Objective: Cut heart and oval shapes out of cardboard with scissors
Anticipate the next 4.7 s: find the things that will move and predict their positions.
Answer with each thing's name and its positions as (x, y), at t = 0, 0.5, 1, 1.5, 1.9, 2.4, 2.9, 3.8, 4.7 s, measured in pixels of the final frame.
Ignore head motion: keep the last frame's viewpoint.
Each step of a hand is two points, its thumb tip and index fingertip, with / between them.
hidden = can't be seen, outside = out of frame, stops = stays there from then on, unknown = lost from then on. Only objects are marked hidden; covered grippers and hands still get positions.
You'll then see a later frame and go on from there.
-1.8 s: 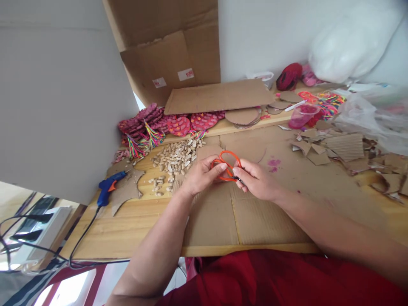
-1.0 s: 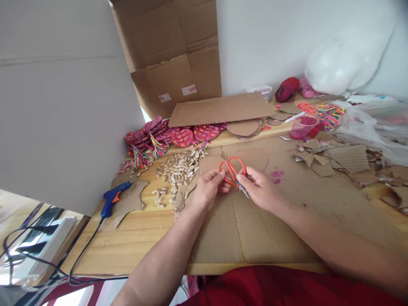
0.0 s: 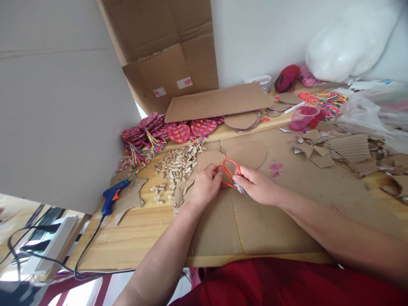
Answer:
orange-handled scissors: (231, 175) (230, 178) (229, 174) (230, 181) (237, 177) (233, 174) (229, 184) (231, 181) (222, 153)
left hand: (219, 173)/(221, 177) (218, 174)/(222, 173) (219, 166)/(218, 170) (221, 170)/(226, 170) (220, 166)/(224, 169) (219, 165)/(221, 163) (223, 179)/(222, 181) (225, 178)/(226, 183) (212, 162)/(211, 149)
right hand: (233, 176)/(238, 184) (231, 178)/(236, 186) (228, 174)/(233, 180) (231, 170)/(235, 183) (241, 160)/(243, 173) (227, 181)/(235, 184) (228, 192)/(234, 193) (229, 188)/(233, 189) (236, 197)/(230, 204)

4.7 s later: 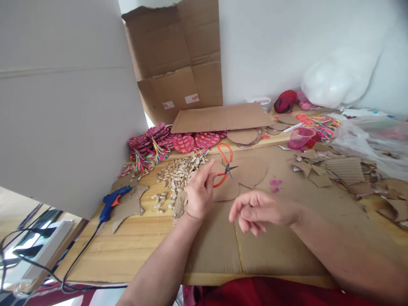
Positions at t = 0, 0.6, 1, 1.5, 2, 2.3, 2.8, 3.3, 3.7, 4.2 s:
orange-handled scissors: (225, 167) (252, 174) (250, 185) (245, 186) (245, 184) (246, 189) (248, 190) (250, 191) (252, 191) (254, 190)
angular cardboard piece with pink outline: (219, 182) (219, 182) (219, 182) (218, 180) (214, 173) (202, 166) (203, 166) (207, 168) (209, 169) (213, 170)
rounded heart-shaped cardboard piece: (250, 171) (250, 171) (250, 171) (250, 169) (244, 157) (236, 136) (240, 136) (244, 139) (245, 140) (250, 145)
left hand: (215, 174)/(214, 162) (232, 200)/(246, 189) (234, 203)/(249, 191) (206, 174)/(200, 163) (213, 171)/(206, 165) (196, 162)/(191, 156) (197, 163)/(191, 155) (200, 164)/(194, 157) (203, 164)/(197, 158) (207, 166)/(201, 159)
right hand: (238, 210)/(232, 218) (251, 166)/(242, 194) (244, 177)/(239, 192) (234, 185)/(241, 186) (236, 182)/(240, 185) (238, 185)/(239, 190) (238, 185)/(242, 192) (239, 189)/(254, 194) (237, 188)/(256, 193) (241, 182)/(257, 193)

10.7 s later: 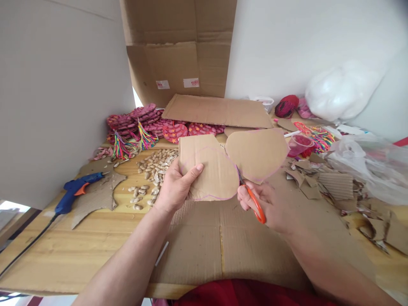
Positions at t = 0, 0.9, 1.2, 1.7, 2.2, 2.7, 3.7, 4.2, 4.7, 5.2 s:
rounded heart-shaped cardboard piece: (257, 154) (260, 156) (261, 157) (261, 157) (264, 162) (265, 162) (270, 161) (267, 162) (256, 155) (269, 159)
right hand: (237, 190)/(248, 201) (239, 188)/(253, 206) (237, 189)/(255, 208) (232, 194)/(256, 207) (234, 192)/(250, 207) (232, 197)/(251, 206) (234, 197)/(250, 207) (232, 197)/(243, 207) (238, 191)/(249, 208) (236, 188)/(252, 205)

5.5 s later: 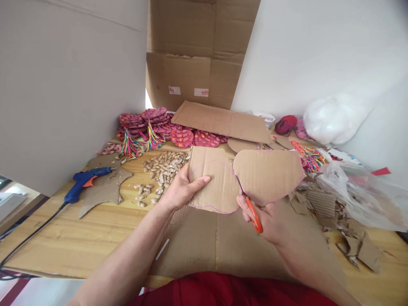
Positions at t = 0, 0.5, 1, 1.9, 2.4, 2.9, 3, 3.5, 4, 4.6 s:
orange-handled scissors: (251, 209) (250, 210) (250, 211) (249, 213) (275, 186) (280, 181) (284, 180) (308, 181) (284, 181) (260, 196)
angular cardboard piece with pink outline: (213, 180) (213, 180) (214, 182) (210, 177) (211, 182) (211, 183) (211, 183) (194, 173) (208, 176) (221, 193)
rounded heart-shaped cardboard piece: (268, 174) (270, 176) (272, 177) (248, 172) (251, 171) (252, 184) (252, 184) (271, 179) (259, 172) (259, 172)
left hand: (210, 178)/(205, 163) (210, 178)/(206, 163) (212, 179)/(207, 166) (205, 172)/(201, 163) (205, 176)/(203, 163) (205, 176)/(203, 164) (205, 174)/(203, 166) (195, 168)/(191, 162) (202, 169)/(199, 163) (213, 181)/(210, 177)

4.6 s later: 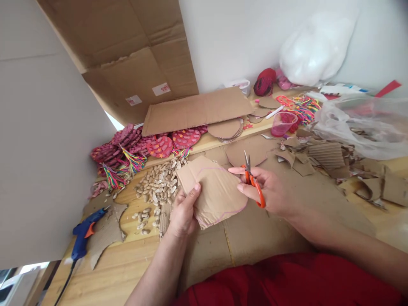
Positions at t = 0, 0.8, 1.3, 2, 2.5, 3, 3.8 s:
orange-handled scissors: (252, 181) (252, 193) (247, 179) (249, 176) (254, 196) stops
angular cardboard piece with pink outline: (212, 192) (199, 188) (206, 187) (205, 187) (203, 191) stops
left hand: (199, 184)/(199, 178) (191, 181)/(188, 177) (200, 183)/(196, 177) (197, 181)/(193, 174) (196, 182)/(193, 177) stops
right hand: (236, 186)/(229, 172) (237, 196)/(248, 197) (234, 186)/(239, 183) (237, 178)/(244, 183) (236, 198)/(254, 200) (235, 197)/(256, 199) (237, 197)/(259, 200)

